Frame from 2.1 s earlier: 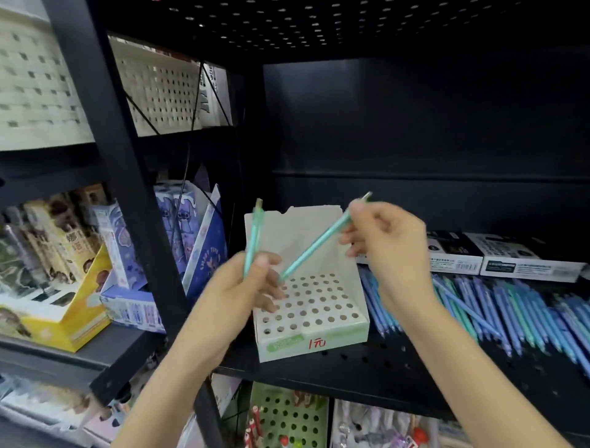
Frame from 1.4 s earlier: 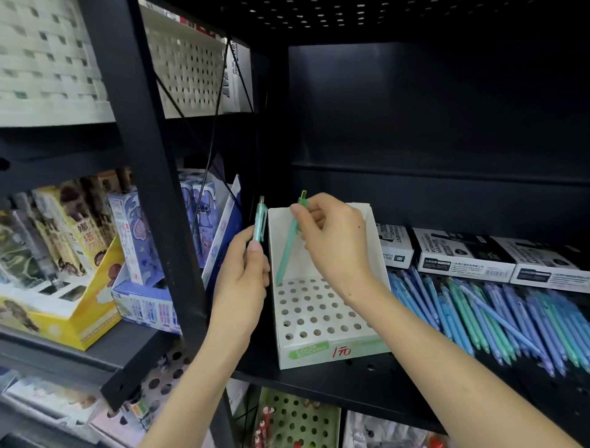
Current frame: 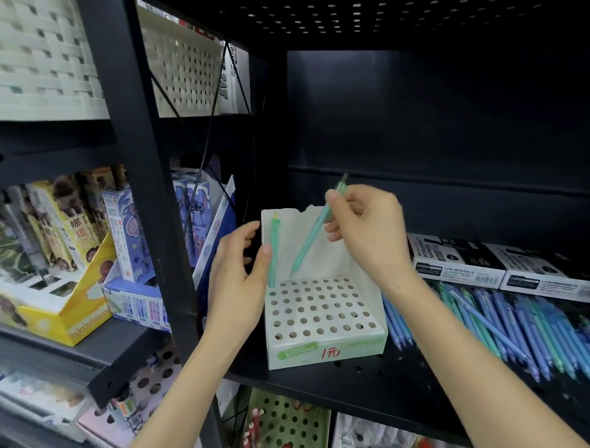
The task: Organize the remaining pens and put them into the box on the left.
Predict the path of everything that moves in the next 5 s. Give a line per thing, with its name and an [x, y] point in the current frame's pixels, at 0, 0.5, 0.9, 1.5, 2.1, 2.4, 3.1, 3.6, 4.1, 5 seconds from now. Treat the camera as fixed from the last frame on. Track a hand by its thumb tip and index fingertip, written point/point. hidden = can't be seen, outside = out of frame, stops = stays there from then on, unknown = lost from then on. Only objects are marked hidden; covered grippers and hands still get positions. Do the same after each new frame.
green pen: [318, 226] [284, 252] [297, 245] stops
pile of blue, green and purple pens: [498, 328] [498, 328] [498, 328] [498, 328] [483, 325] [479, 327] [484, 323] [477, 317] [470, 319] [492, 321]
left hand: [267, 243]/[264, 219] [272, 247]/[264, 215] [258, 243]/[259, 213] [330, 253]/[330, 222] [412, 282]/[386, 257] [418, 287]/[382, 259] [479, 314]/[426, 272] [475, 312]/[440, 267] [443, 311]/[403, 279] [409, 265]/[413, 277]
right hand: [331, 189]/[327, 210] [286, 224]/[293, 248] [365, 240]/[367, 225] [390, 273]/[383, 254] [581, 334]/outside [559, 333]/[584, 305] [527, 318]/[557, 305] [482, 310]/[502, 294] [510, 317]/[536, 296] [537, 275]/[526, 281]

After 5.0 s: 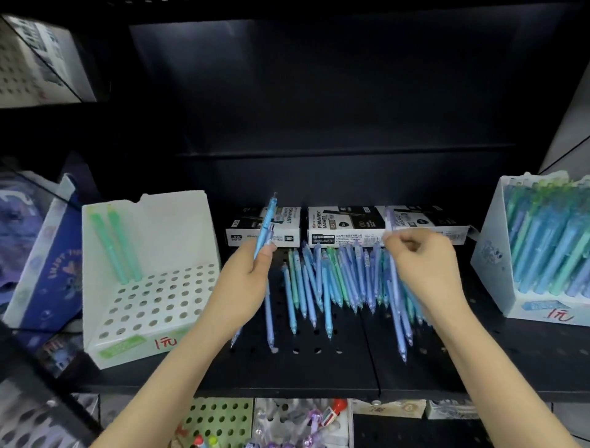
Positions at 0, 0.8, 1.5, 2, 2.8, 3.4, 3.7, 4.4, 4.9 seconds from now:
purple pen: [394, 254] [262, 235] [193, 223] [186, 232] [174, 233] stops
purple pen: [268, 238] [128, 273] [112, 272] [113, 267] [163, 228] [195, 231] [190, 235] [185, 232] [185, 232]
blue pen: [265, 229] [123, 217] [105, 212] [114, 214] [121, 210] [128, 206] [138, 206] [214, 221] [199, 231]
left hand: [268, 240]/[278, 250] [130, 231]/[154, 226] [116, 226]/[137, 219] [128, 232]/[138, 247] [135, 229]/[149, 209] [122, 229]/[129, 218] [126, 231]/[133, 236] [150, 244]/[129, 208] [140, 246]/[126, 209]
right hand: [386, 229]/[382, 236] [242, 247]/[251, 242] [187, 207]/[198, 232] [184, 222]/[199, 247] [179, 190]/[177, 214] [195, 197]/[205, 217] [187, 210]/[201, 232] [214, 194]/[219, 209] [203, 218]/[207, 218]

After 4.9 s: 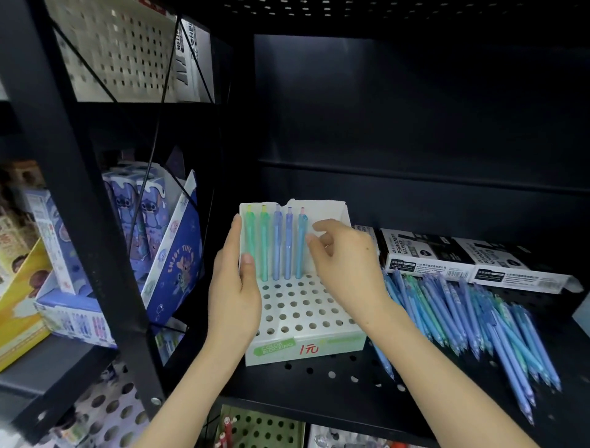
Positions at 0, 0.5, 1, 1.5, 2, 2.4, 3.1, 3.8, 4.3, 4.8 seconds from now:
purple pen: hidden hidden hidden hidden [552, 299] [491, 298] [376, 229] [318, 230] [310, 242] [310, 243]
blue pen: hidden hidden hidden hidden [509, 290] [447, 270] [299, 239] [263, 241] [270, 243] [278, 249]
purple pen: hidden hidden hidden [428, 286] [414, 271] [409, 279] [270, 252] [236, 248] [243, 248] [251, 244]
blue pen: hidden hidden hidden [416, 353] [394, 346] [406, 360] [272, 335] [234, 329] [238, 329] [239, 336]
pile of blue, green and purple pens: [461, 316] [461, 316] [480, 323] [460, 320] stops
left hand: [248, 251]/[240, 213] [335, 262]/[336, 235] [450, 305]/[422, 272] [450, 301]/[423, 280] [422, 272]/[416, 264] [438, 244]/[430, 268] [292, 218]/[279, 245] [258, 223]/[246, 246] [266, 224]/[254, 249] [274, 227]/[267, 249]
right hand: [312, 232]/[310, 231] [488, 304]/[502, 298] [488, 316]/[511, 311] [494, 319]/[501, 303] [523, 295]/[516, 313] [442, 263]/[437, 289] [361, 213]/[360, 206] [316, 215]/[318, 237] [315, 244]/[314, 253] [321, 214]/[325, 234]

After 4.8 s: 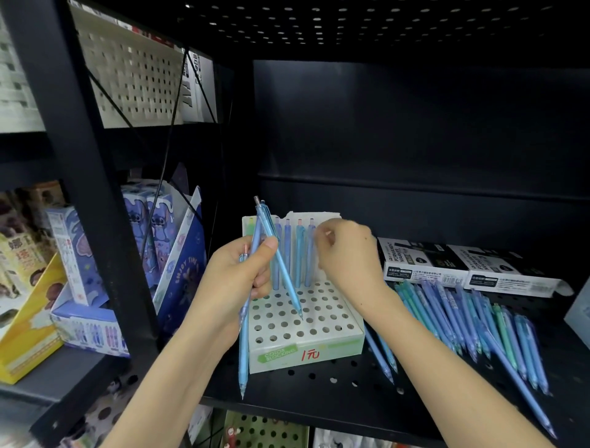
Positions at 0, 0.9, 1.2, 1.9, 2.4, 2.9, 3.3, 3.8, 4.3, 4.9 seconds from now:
blue pen: [279, 259] [330, 243] [322, 250] stops
purple pen: [254, 254] [261, 265] [266, 260] [281, 263] [348, 236] [333, 249] [330, 251] [333, 247] stops
blue pen: [243, 342] [244, 352] [243, 350] [245, 346] [249, 332] [257, 331] [264, 314] [279, 308] [286, 297] [277, 249]
left hand: [275, 238]/[269, 258] [270, 241]/[281, 249] [277, 240]/[282, 255] [292, 242]/[298, 256] [257, 251]/[277, 238] [252, 247]/[270, 233] [256, 237]/[278, 223] [264, 227]/[288, 217] [274, 222]/[288, 212] [247, 247]/[254, 228]
right hand: [319, 225]/[323, 243] [332, 208]/[338, 209] [318, 217]/[328, 224] [312, 205]/[309, 214] [355, 196]/[357, 195] [330, 220]/[337, 222] [328, 231]/[330, 229] [336, 214]/[333, 215] [268, 284]/[273, 282] [272, 246]/[276, 261]

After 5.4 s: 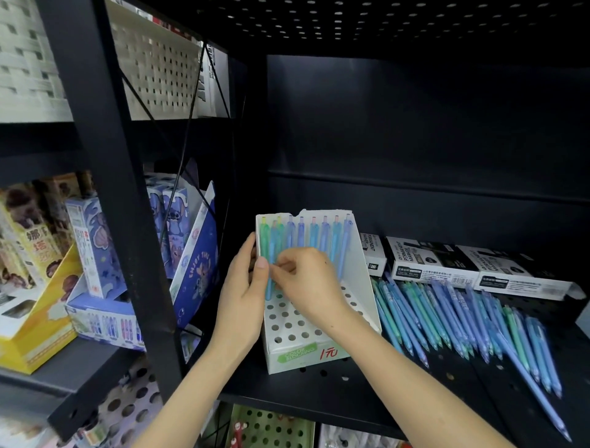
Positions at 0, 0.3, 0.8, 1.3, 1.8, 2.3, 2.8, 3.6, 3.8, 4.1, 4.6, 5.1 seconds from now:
purple pen: [533, 385] [533, 385] [532, 382] [526, 344] [539, 321] [551, 324] [554, 313] [330, 251] [310, 249] [293, 251] [293, 257] [294, 265]
purple pen: hidden hidden hidden hidden hidden [455, 287] [430, 306] [250, 272] [253, 276] [253, 280] [269, 279] [329, 244]
purple pen: hidden hidden hidden hidden hidden hidden [401, 314] [235, 271] [239, 274] [239, 274] [252, 283] [239, 308]
purple pen with white label: hidden hidden hidden hidden hidden [459, 283] [424, 257] [236, 227] [242, 227] [242, 227] [262, 232] [241, 239]
left hand: [264, 255]/[260, 227] [263, 256]/[260, 228] [385, 275]/[393, 263] [470, 309]/[445, 284] [484, 329]/[450, 285] [469, 294]/[438, 276] [435, 275]/[442, 285] [253, 246]/[261, 249] [258, 247]/[265, 251] [258, 248]/[268, 251] [277, 259]/[289, 264] [255, 262]/[273, 261]
right hand: [266, 262]/[275, 281] [272, 267]/[272, 262] [498, 319]/[513, 315] [514, 346]/[521, 357] [510, 306]/[511, 322] [518, 300]/[513, 316] [526, 300]/[520, 301] [322, 233]/[312, 246] [303, 230]/[299, 248] [286, 235]/[289, 255] [283, 232]/[276, 242] [342, 214]/[336, 221]

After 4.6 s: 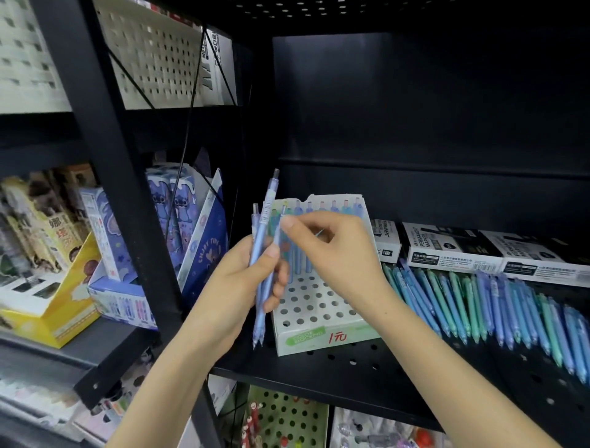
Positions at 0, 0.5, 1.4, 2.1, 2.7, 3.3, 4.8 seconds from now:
purple pen: [272, 263] [334, 228] hidden [300, 244] stops
purple pen: [257, 268] [246, 292] [279, 276] [316, 242] stops
purple pen with white label: [265, 217] [245, 224] [270, 232] [245, 218] [336, 232] [337, 241] [318, 242]
left hand: [279, 243]/[293, 249] [260, 247]/[278, 246] [283, 261]/[303, 255] [237, 239]/[266, 241] [296, 261]/[307, 248] [283, 266]/[266, 224] [477, 284]/[465, 259]
right hand: [286, 217]/[280, 227] [348, 197]/[342, 205] [297, 223]/[291, 227] [322, 211]/[325, 220] [344, 206]/[334, 218] [340, 211]/[336, 223] [539, 308]/[578, 298]

